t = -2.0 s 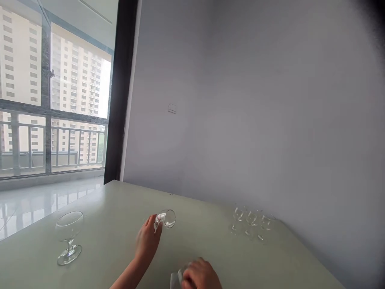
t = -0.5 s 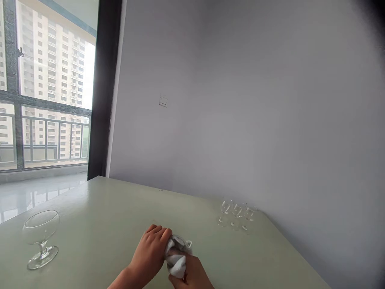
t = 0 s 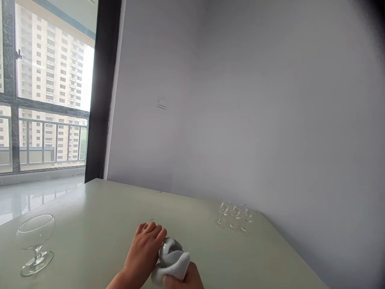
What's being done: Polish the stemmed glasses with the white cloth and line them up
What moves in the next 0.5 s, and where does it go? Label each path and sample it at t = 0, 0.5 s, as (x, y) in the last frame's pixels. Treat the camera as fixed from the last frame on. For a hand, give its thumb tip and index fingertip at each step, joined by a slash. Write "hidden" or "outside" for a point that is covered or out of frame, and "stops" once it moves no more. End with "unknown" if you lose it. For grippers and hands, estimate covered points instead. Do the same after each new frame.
right hand: (167, 267)/(169, 272) (179, 249)/(178, 258)

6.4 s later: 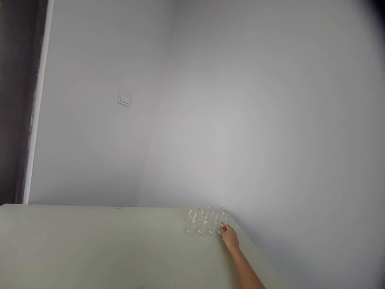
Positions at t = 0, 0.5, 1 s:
right hand: (220, 227)/(222, 229) (193, 273)/(188, 272) outside

